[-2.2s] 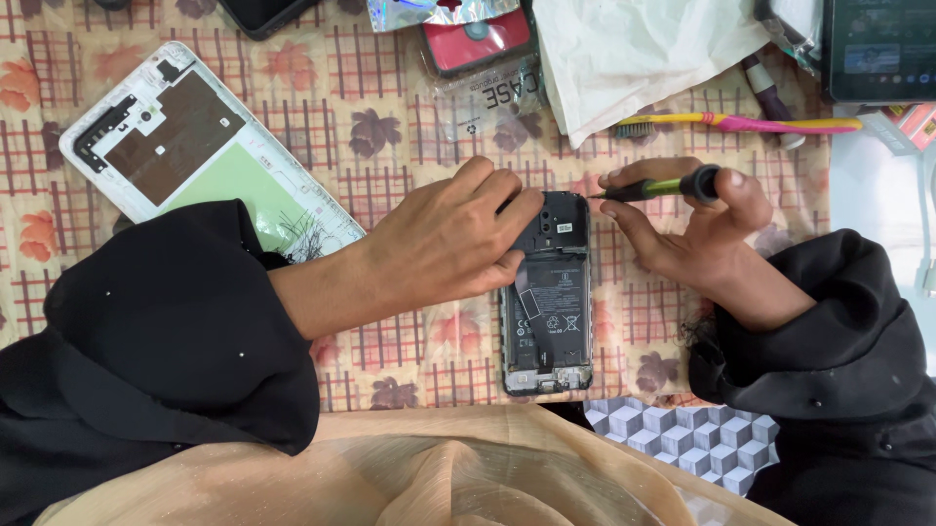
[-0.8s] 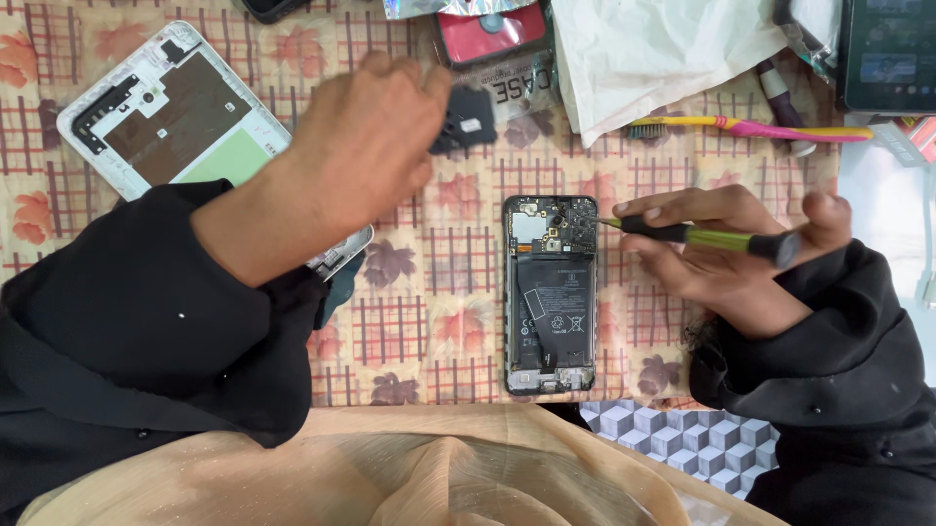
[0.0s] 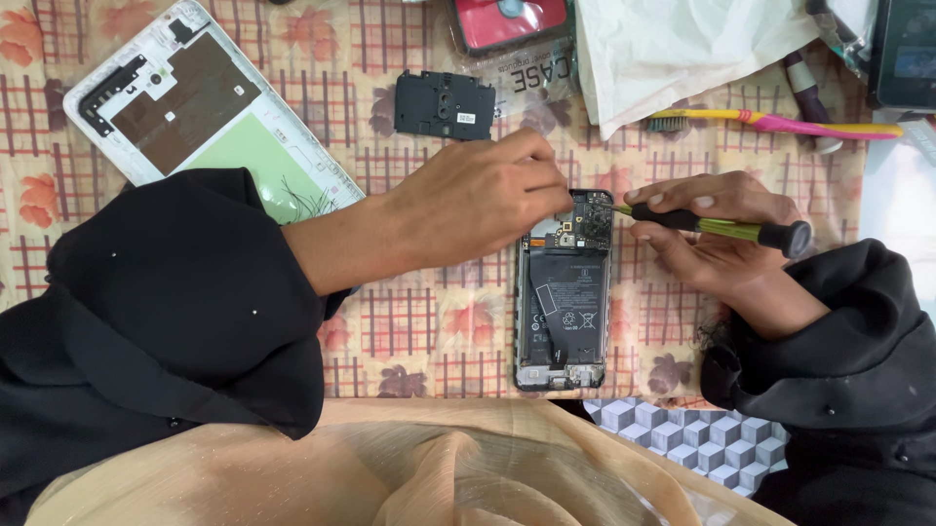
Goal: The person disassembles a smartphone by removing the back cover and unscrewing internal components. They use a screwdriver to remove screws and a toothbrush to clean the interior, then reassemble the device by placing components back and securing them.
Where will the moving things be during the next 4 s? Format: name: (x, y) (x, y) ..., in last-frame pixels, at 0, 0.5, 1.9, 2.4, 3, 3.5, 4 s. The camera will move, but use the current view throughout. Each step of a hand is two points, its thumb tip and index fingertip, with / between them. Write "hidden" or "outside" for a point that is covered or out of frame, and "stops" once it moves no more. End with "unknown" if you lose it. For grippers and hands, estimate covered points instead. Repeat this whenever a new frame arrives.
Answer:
green and black screwdriver: (711, 225) (706, 224) (693, 232) (599, 219) (602, 206) (609, 199) (634, 183)
left hand: (546, 211)/(564, 199) (557, 219)/(573, 193) (566, 221)/(559, 186) (568, 230)/(560, 204) (570, 173)/(555, 170) (560, 185)/(559, 177) (545, 199)/(551, 205)
right hand: (641, 233)/(696, 200) (636, 226)/(698, 195) (643, 249)/(661, 216) (583, 238)/(596, 219) (580, 218)/(596, 205) (618, 204)/(602, 208) (615, 195)/(633, 187)

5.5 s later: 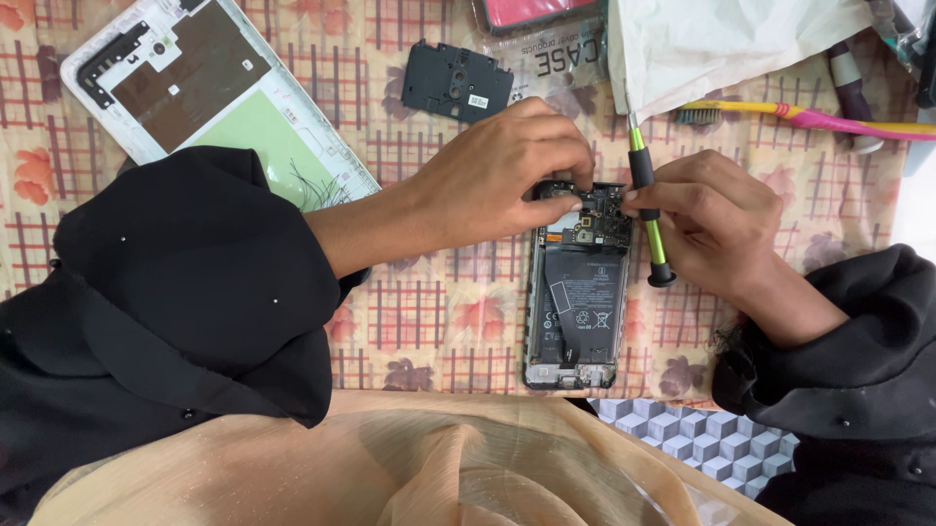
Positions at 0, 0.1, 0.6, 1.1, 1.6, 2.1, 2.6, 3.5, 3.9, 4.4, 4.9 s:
left hand: (574, 210)/(573, 188) (574, 220)/(570, 196) (585, 205)/(584, 185) (589, 208)/(600, 175) (591, 215)/(590, 171) (568, 212)/(568, 185) (549, 194)/(564, 188) (567, 195)/(585, 178) (584, 207)/(586, 191) (588, 210)/(597, 203) (585, 225)/(604, 204)

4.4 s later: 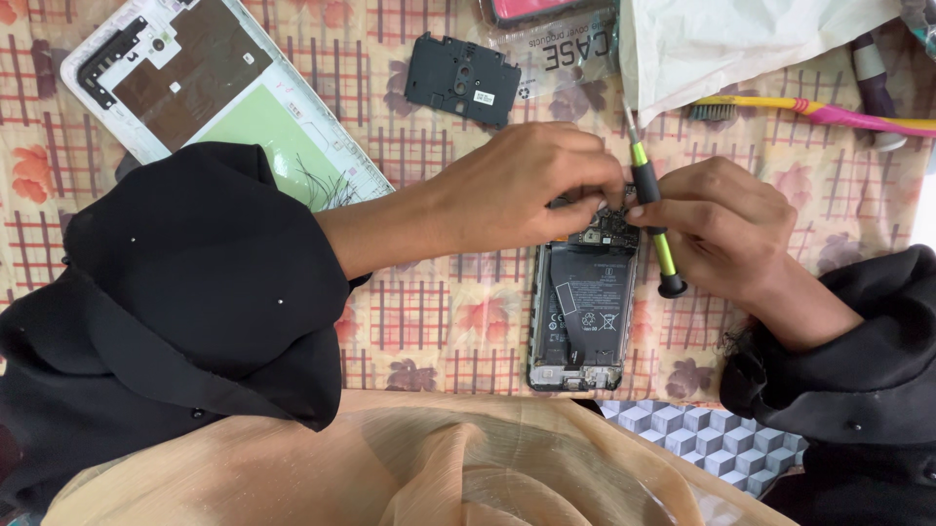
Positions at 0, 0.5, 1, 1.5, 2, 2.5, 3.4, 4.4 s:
green and black screwdriver: (651, 197) (651, 190) (640, 188) (636, 190) (633, 200) (638, 217) (695, 168) (698, 162)
left hand: (593, 209)/(603, 202) (590, 224)/(610, 203) (593, 205)/(616, 187) (590, 226)/(609, 199) (597, 212)/(609, 193) (595, 188)/(632, 146) (595, 220)/(639, 203) (570, 198)/(607, 187)
right hand: (656, 203)/(643, 204) (663, 202)/(645, 199) (649, 197)/(643, 199) (653, 202)/(636, 204) (633, 212)/(637, 210) (654, 209)/(645, 218) (658, 180)/(709, 161) (667, 167)/(708, 152)

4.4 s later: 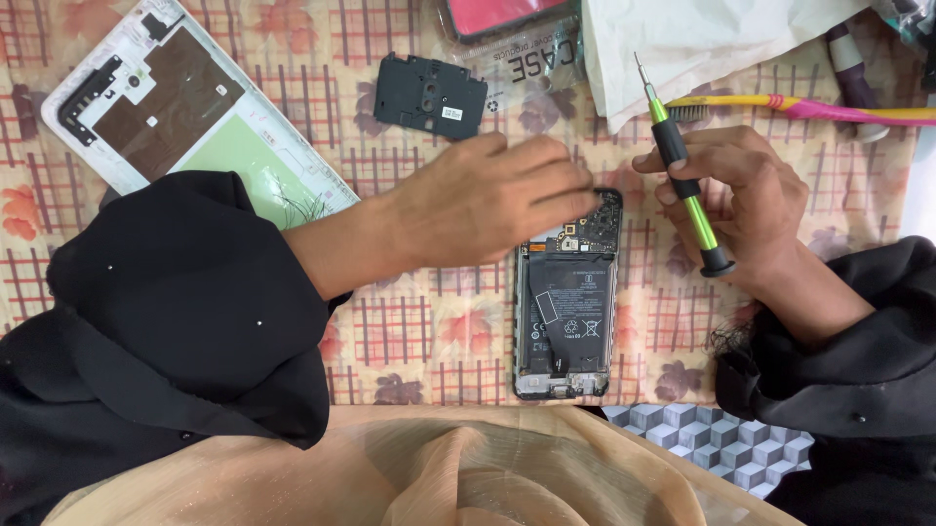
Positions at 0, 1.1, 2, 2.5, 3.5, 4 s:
green and black screwdriver: (677, 164) (702, 259) (714, 281) (655, 284) (676, 237) (684, 227)
left hand: (555, 204)/(590, 192) (554, 224)/(584, 167) (556, 223)/(585, 164) (558, 221)/(581, 169) (569, 248)/(574, 185) (552, 259)/(549, 178)
right hand: (648, 170)/(685, 154) (693, 262)/(673, 257) (707, 275)/(684, 270) (631, 285)/(647, 275) (662, 226)/(657, 225) (668, 225)/(656, 220)

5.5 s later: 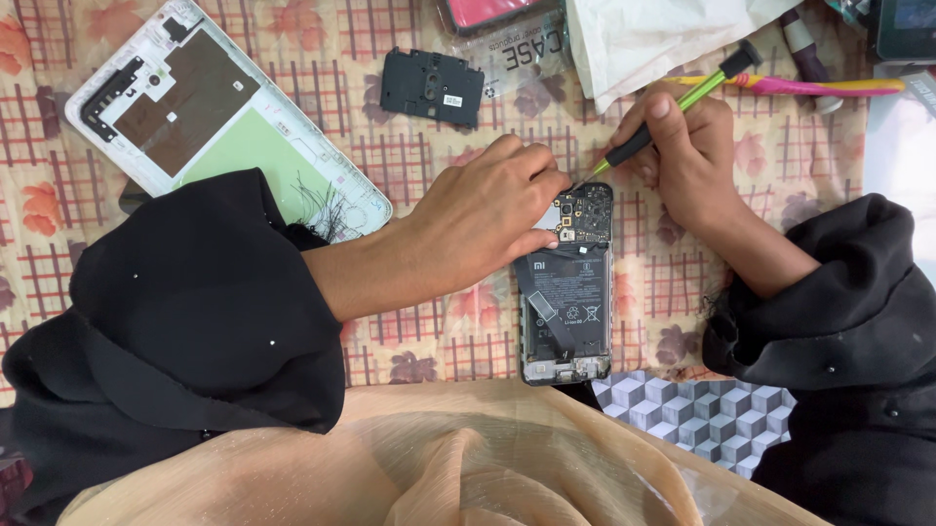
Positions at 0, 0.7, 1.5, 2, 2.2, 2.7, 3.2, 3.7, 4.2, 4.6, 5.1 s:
green and black screwdriver: (661, 121) (683, 106) (637, 160) stops
phone motherboard: (573, 215) (579, 220) (453, 80) (441, 77) (446, 82) (438, 93) stops
yellow and pink toothbrush: (775, 85) (775, 85) (775, 85) (767, 84) (819, 57) (658, 200) (644, 213) (630, 207) (636, 211) (642, 200) (673, 191)
left hand: (547, 248)/(556, 184) (561, 237)/(552, 201) (447, 78)/(429, 38) (421, 72)/(406, 32) (429, 52)/(391, 1) (460, 190)/(461, 192) (532, 383)/(548, 324) (536, 376)/(549, 327) (536, 370)/(545, 324) stops
right hand: (662, 95)/(626, 146) (714, 66)/(655, 126) (706, 89)/(688, 91) (763, 91)/(772, 75) (786, 80)/(801, 58) (690, 206)/(647, 193) (676, 211)/(638, 212) (671, 208)/(629, 185) (677, 214)/(628, 195) (683, 210)/(637, 190) (731, 199)/(682, 183)

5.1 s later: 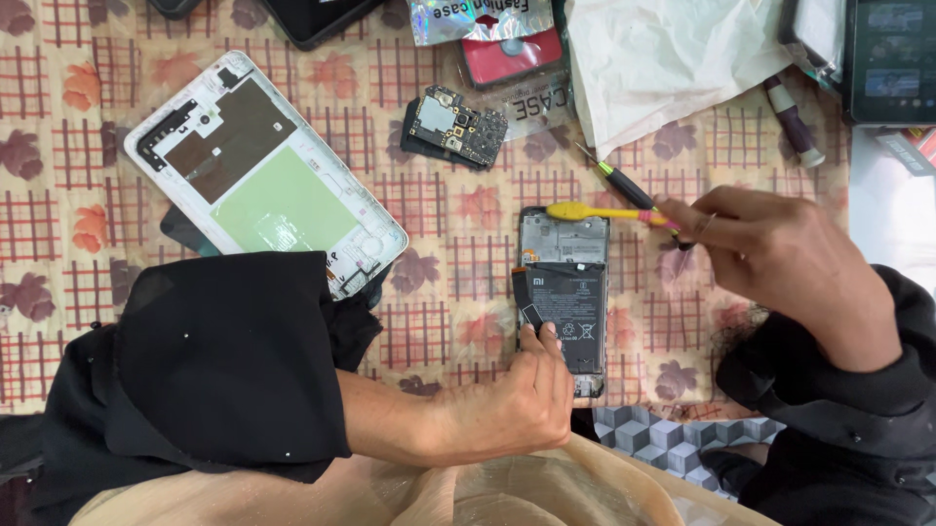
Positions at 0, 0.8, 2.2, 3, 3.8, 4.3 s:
green and black screwdriver: (633, 191) (633, 191) (633, 191) (633, 191) (633, 191) (651, 171)
phone motherboard: (458, 126) (458, 126) (458, 126) (458, 126) (458, 126) (478, 122)
yellow and pink toothbrush: (665, 219) (700, 211) (659, 246) (641, 220) (751, 145) (743, 139)
left hand: (536, 374)/(546, 333) (526, 354)/(537, 324) (528, 361)/(535, 320) (526, 358)/(540, 320) (529, 198)/(532, 197) (442, 145)/(423, 99)
right hand: (718, 228)/(673, 212) (742, 222)/(723, 216) (681, 259)/(639, 247) (676, 226)/(643, 224) (770, 130)/(758, 123) (679, 194)/(648, 148)

